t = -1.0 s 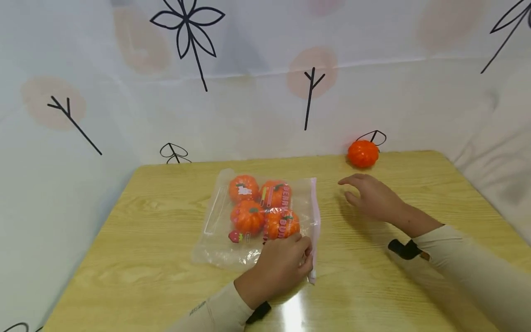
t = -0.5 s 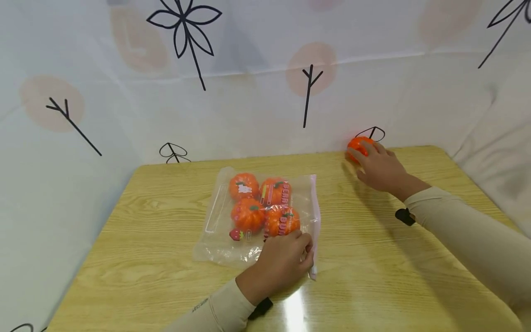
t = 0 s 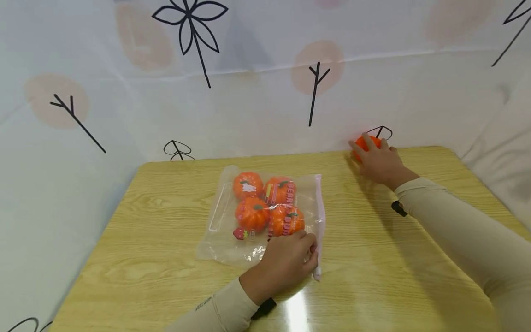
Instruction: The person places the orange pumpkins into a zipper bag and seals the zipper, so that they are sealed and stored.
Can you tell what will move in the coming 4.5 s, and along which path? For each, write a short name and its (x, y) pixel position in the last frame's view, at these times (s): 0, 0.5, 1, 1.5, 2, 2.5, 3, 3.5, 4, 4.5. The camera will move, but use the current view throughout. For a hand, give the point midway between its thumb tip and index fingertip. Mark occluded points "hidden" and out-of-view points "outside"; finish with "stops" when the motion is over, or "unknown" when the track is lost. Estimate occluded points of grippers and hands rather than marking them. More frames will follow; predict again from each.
small orange pumpkin: (366, 148) (370, 152) (375, 154) (373, 161) (373, 168) (367, 176) (357, 184) (346, 197) (341, 204) (338, 207)
right hand: (363, 154) (374, 153) (381, 156) (381, 161) (381, 171) (373, 181) (364, 189) (354, 199) (346, 206) (343, 208)

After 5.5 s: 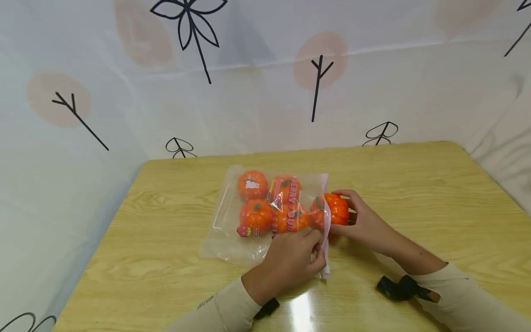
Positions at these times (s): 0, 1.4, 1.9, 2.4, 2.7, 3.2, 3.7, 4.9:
small orange pumpkin: (330, 210) (330, 210) (326, 213) (321, 219) (318, 218) (314, 218) (311, 219) (305, 220)
right hand: (338, 209) (338, 208) (334, 214) (335, 212) (331, 215) (337, 223) (333, 227) (329, 224)

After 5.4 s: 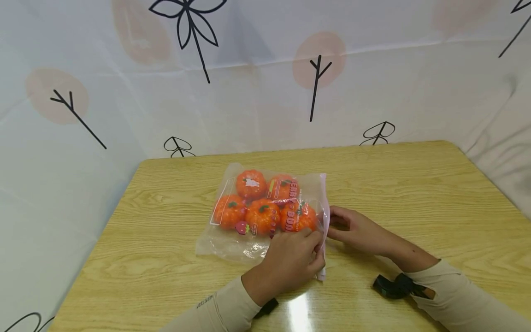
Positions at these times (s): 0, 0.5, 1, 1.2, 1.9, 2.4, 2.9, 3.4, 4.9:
right hand: (326, 222) (327, 225) (328, 227) (328, 227) (326, 222) (326, 224) (327, 221) (329, 218) (322, 236)

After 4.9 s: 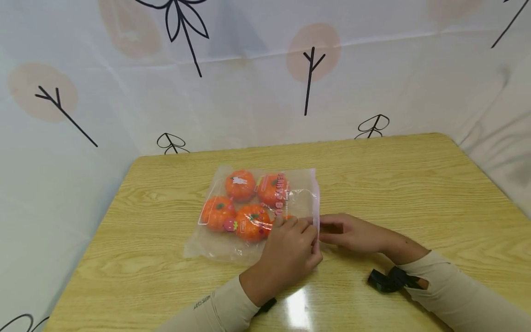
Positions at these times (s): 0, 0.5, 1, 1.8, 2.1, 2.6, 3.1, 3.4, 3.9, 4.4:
small orange pumpkin: (290, 222) (290, 222) (290, 217) (296, 212) (296, 216) (296, 218) (296, 217) (295, 207) (294, 201) (293, 202)
clear zipper bag with pink trim: (258, 214) (258, 214) (257, 212) (259, 212) (260, 211) (260, 212) (259, 211) (258, 205) stops
left hand: (322, 242) (322, 243) (320, 243) (315, 230) (304, 222) (303, 220) (312, 225) (322, 231) (324, 236) (320, 233)
right hand: (319, 230) (318, 232) (317, 230) (334, 219) (334, 255) (329, 270) (328, 258) (328, 244) (333, 235) (330, 236)

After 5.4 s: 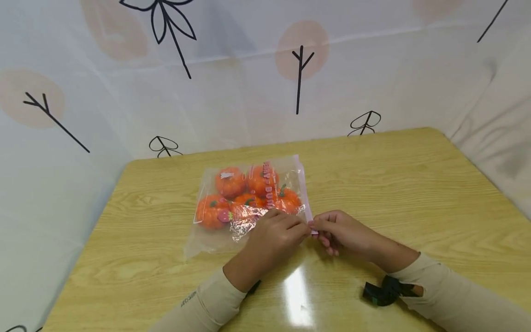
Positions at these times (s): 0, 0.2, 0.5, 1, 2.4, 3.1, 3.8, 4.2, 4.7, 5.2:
small orange pumpkin: (285, 202) (286, 203) (286, 203) (286, 202) (290, 206) (292, 206) (294, 208) stops
clear zipper bag with pink trim: (251, 203) (251, 203) (251, 203) (250, 203) (256, 210) (257, 211) (259, 212) stops
left hand: (317, 232) (317, 233) (317, 234) (316, 233) (324, 245) (327, 249) (329, 254) (331, 255) stops
right hand: (321, 233) (320, 233) (320, 233) (321, 231) (320, 225) (321, 223) (321, 218) (322, 215) (324, 213) (323, 210)

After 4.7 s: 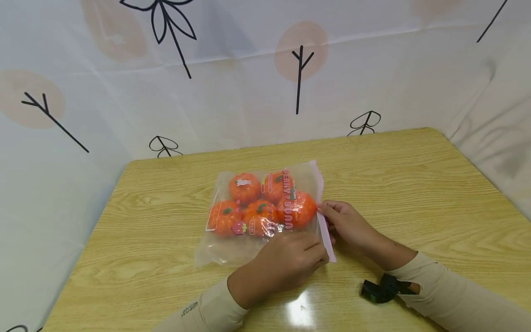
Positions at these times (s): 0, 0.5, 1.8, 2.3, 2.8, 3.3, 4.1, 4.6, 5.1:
small orange pumpkin: (299, 210) (298, 209) (301, 209) (300, 210) (300, 210) (304, 210) (310, 223) (312, 230) (313, 230)
clear zipper bag with pink trim: (264, 214) (263, 212) (266, 214) (266, 214) (266, 214) (269, 214) (274, 224) stops
left hand: (334, 258) (334, 260) (335, 265) (335, 266) (334, 266) (336, 266) (337, 290) (331, 297) (337, 298)
right hand: (324, 213) (324, 211) (325, 206) (325, 205) (324, 204) (328, 199) (337, 192) (341, 189) (341, 188)

